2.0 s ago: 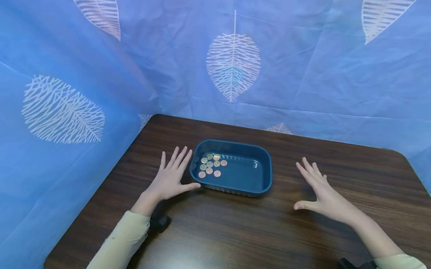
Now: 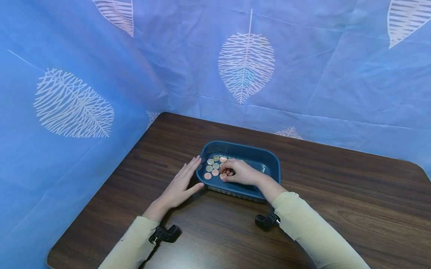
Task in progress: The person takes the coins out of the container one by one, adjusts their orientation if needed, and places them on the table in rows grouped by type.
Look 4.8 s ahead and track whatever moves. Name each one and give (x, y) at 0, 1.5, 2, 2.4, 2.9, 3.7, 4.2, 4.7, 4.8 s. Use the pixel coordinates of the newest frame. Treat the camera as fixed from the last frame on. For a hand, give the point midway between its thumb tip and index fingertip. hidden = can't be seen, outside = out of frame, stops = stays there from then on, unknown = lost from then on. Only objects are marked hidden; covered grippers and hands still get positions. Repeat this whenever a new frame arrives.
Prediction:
copper coin: (224, 176) (226, 171) (258, 162) (283, 161) (288, 176) stops
right hand: (225, 177) (229, 173) (263, 161) (288, 159) (293, 172) (288, 174) stops

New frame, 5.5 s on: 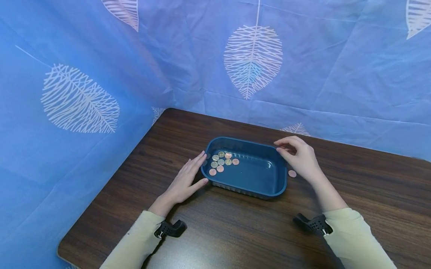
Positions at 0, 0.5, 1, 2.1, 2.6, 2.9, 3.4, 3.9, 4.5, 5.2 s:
copper coin: (236, 161) (236, 161) (235, 161) (238, 167) (239, 166) (239, 166) (240, 161) (289, 155) (303, 177) (302, 175)
right hand: (281, 147) (242, 149) (238, 158) (243, 168) (242, 168) (241, 168) (242, 160) (291, 153) (306, 173) (307, 173)

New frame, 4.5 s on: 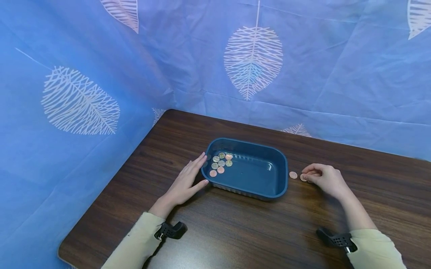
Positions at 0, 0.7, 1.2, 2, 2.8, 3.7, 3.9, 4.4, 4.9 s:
right hand: (307, 174) (307, 174) (306, 175) (293, 155) (231, 164) (237, 171) (238, 171) (235, 172) (233, 168)

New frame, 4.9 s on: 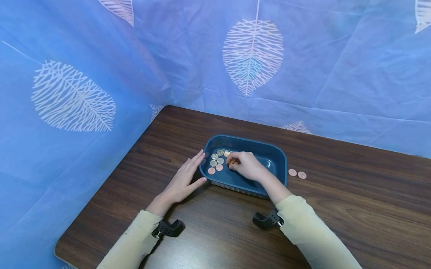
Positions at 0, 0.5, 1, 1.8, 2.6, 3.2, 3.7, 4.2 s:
gold coin: (232, 165) (246, 163) (292, 172) (290, 185) stops
right hand: (232, 165) (250, 162) (297, 167) (295, 183) (295, 183) (294, 163) (243, 153) (223, 162)

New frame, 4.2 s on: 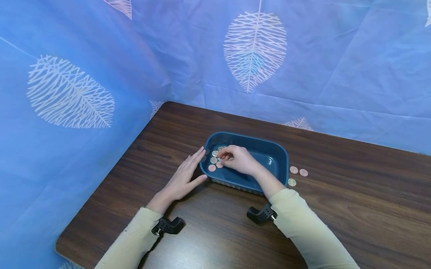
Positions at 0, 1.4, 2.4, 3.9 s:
copper coin: (220, 164) (223, 170) (256, 162) (311, 171)
right hand: (224, 160) (227, 170) (261, 159) (316, 168)

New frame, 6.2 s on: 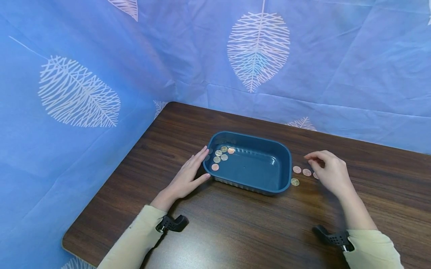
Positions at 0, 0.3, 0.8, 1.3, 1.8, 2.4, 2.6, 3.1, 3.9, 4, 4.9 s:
copper coin: (215, 167) (215, 167) (215, 167) (215, 167) (217, 170) (220, 172) (220, 173) (220, 171) (225, 168) (224, 168) (248, 163)
right hand: (313, 159) (281, 151) (226, 154) (220, 167) (221, 170) (225, 173) (225, 173) (223, 172) (228, 175) (227, 175) (252, 162)

